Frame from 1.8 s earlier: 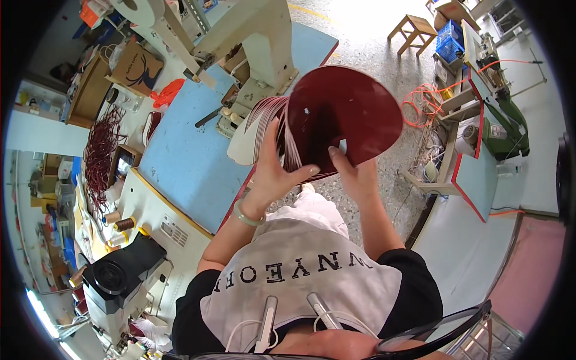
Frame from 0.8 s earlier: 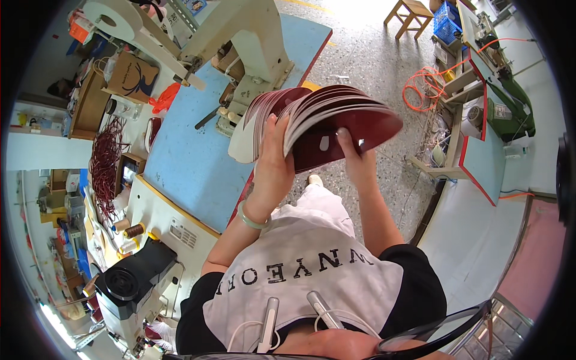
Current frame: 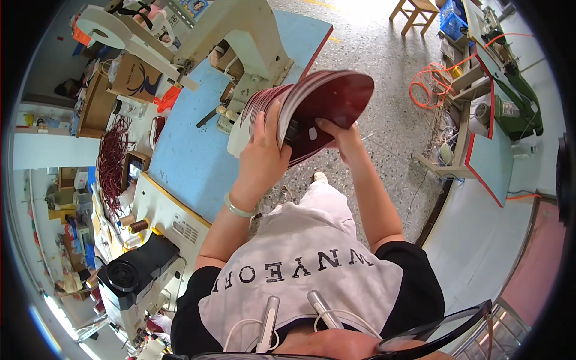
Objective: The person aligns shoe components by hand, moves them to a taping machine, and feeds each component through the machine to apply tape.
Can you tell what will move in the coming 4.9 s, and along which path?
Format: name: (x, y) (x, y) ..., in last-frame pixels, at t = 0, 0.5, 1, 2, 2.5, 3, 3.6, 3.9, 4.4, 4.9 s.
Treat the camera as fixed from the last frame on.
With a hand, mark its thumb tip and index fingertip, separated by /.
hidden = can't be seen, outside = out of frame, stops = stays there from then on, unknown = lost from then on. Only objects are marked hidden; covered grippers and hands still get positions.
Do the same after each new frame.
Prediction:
stack of maroon and white shoe uppers: (320, 112) (317, 117) (291, 112) (233, 79) (236, 80) (233, 85) (222, 96) (222, 98) (222, 93) (234, 96)
left hand: (279, 147)/(273, 105) (294, 136)/(279, 107) (260, 118)/(250, 103) (203, 91)/(203, 90) (207, 93)/(206, 94) (191, 94)/(193, 88) (219, 124)/(219, 122) (223, 130)/(225, 129) (180, 94)/(191, 87) (198, 98)/(210, 90)
right hand: (319, 123)/(320, 115) (315, 126)/(319, 117) (311, 156)/(311, 148) (223, 104)/(215, 76) (232, 104)/(215, 79) (213, 96)/(211, 81) (227, 100)/(238, 86) (226, 101)/(238, 86) (238, 73)/(243, 50) (254, 48)/(267, 51)

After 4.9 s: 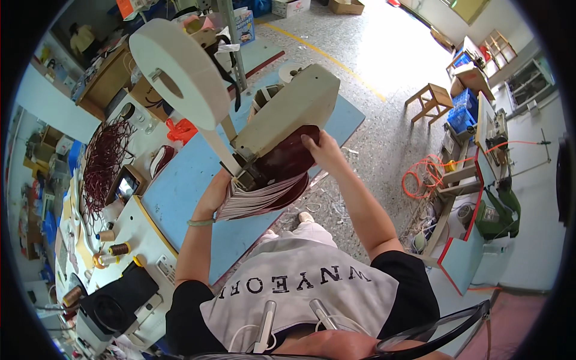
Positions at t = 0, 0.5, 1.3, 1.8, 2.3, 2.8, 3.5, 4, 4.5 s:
stack of maroon and white shoe uppers: (272, 184) (270, 183) (257, 194) (262, 195) (266, 198) (262, 206) (264, 193) stops
maroon and white shoe upper: hidden hidden hidden hidden hidden (264, 187) (265, 193) (252, 187) (250, 184)
left hand: (232, 168)/(243, 160) (248, 147)/(251, 136) (209, 161)/(206, 157) (269, 208)/(224, 193) (279, 205)/(242, 205) (280, 209)/(242, 208) (252, 210)/(245, 202) (232, 195)/(233, 191) (228, 191)/(228, 191)
right hand: (304, 137)/(311, 140) (299, 139)/(302, 138) (274, 161)/(279, 143) (271, 177)/(273, 173) (274, 172)/(272, 168) (276, 165)/(276, 163) (276, 177)/(274, 172) (265, 167)/(268, 167) (262, 156)/(264, 156)

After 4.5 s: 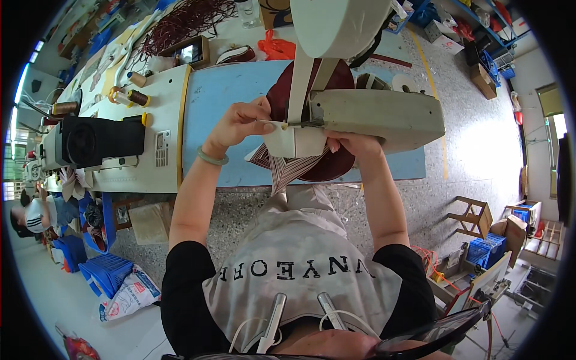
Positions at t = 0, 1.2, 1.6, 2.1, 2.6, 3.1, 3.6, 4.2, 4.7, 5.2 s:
stack of maroon and white shoe uppers: (293, 166) (293, 166) (293, 166) (293, 166) (293, 166) (293, 166) (296, 164) (296, 169) (297, 169) (278, 158)
maroon and white shoe upper: (295, 140) (285, 130) (284, 130) (283, 113) (275, 101) (278, 101) (276, 89) (270, 101) stops
left hand: (272, 128)/(271, 129) (284, 116)/(282, 115) (282, 109)/(284, 114) (288, 71)/(285, 58) (275, 84)/(270, 75) (272, 106)/(269, 85) (262, 61)/(262, 37) (283, 153)/(282, 145) (289, 165)/(291, 159) (294, 184)/(292, 179)
right hand: (327, 128)/(328, 129) (339, 109)/(331, 118) (343, 108)/(336, 112) (344, 119)/(337, 120) (324, 99)/(325, 78) (335, 129)/(339, 120) (324, 144)/(324, 137) (317, 149)/(320, 146) (319, 154)/(319, 151) (322, 160)/(323, 155)

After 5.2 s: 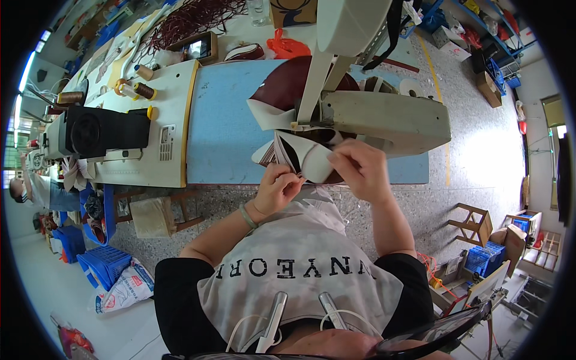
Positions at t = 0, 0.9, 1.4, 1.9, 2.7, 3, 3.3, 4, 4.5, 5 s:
stack of maroon and white shoe uppers: (284, 157) (303, 180) (303, 180) (303, 180) (303, 180) (303, 180) (303, 180) (303, 180) (303, 180) (304, 168)
maroon and white shoe upper: (311, 158) (308, 162) (301, 164) (302, 166) (303, 164) (303, 165) (302, 163) (306, 148) (290, 113) (287, 96)
left hand: (299, 183)/(298, 179) (283, 150)/(286, 145) (267, 124)/(283, 132) (274, 132)/(284, 138) (271, 124)/(281, 128) (271, 123)/(281, 128) (271, 121)/(281, 126) (286, 129)/(281, 128) (282, 95)/(281, 99) (277, 132)/(281, 111)
right hand: (329, 160)/(330, 155) (337, 148)/(333, 149) (335, 141)/(342, 133) (340, 147)/(341, 133) (340, 138)/(341, 129) (341, 137)/(342, 129) (341, 135)/(343, 128) (338, 137)/(341, 131) (348, 107)/(341, 105) (333, 134)/(345, 120)

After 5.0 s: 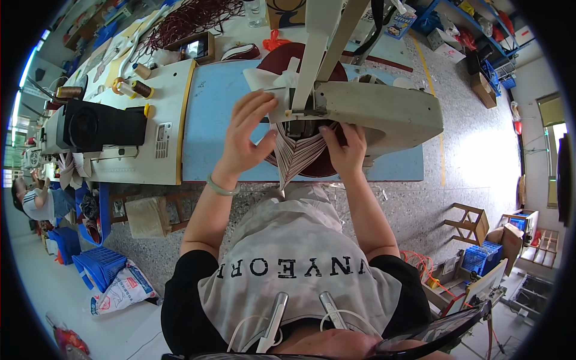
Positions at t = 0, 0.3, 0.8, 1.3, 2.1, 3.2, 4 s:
stack of maroon and white shoe uppers: (297, 157) (296, 155) (296, 152) (289, 157) (292, 171) (292, 171) (291, 156)
maroon and white shoe upper: hidden hidden hidden hidden (297, 150) (281, 105) (276, 84)
left hand: (270, 125)/(275, 103) (272, 125)/(283, 110) (273, 119)/(283, 106) (296, 174)/(272, 145) (277, 147)/(281, 136) (279, 94)/(278, 101) (303, 172)/(287, 159)
right hand: (326, 128)/(338, 114) (324, 123)/(326, 113) (329, 122)/(330, 116) (315, 150)/(319, 146) (316, 153)/(318, 144) (355, 96)/(349, 89) (313, 152)/(316, 151)

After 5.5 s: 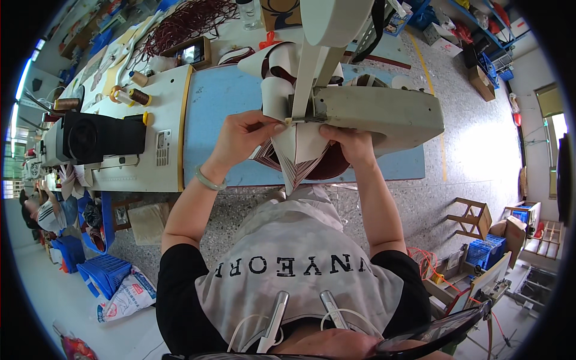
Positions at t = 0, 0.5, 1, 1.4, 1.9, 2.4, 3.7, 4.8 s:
stack of maroon and white shoe uppers: (299, 169) (299, 169) (299, 169) (299, 169) (292, 163) (285, 164) (299, 172) (291, 160)
maroon and white shoe upper: (298, 143) (297, 141) (294, 132) (281, 105) (274, 99) stops
maroon and white shoe upper: hidden hidden hidden hidden hidden (302, 160) (298, 147) (277, 96)
left hand: (279, 127)/(279, 123) (280, 139)/(277, 129) (277, 127)/(275, 118) (274, 107)/(273, 96) (298, 172)/(270, 143) (286, 174)/(262, 149) (275, 133)/(275, 130) (296, 169)/(272, 142)
right hand: (322, 130)/(327, 110) (327, 133)/(333, 110) (337, 117)/(338, 102) (337, 114)/(342, 103) (315, 154)/(317, 150) (327, 153)/(331, 153) (325, 137)/(327, 114) (321, 154)/(322, 148)

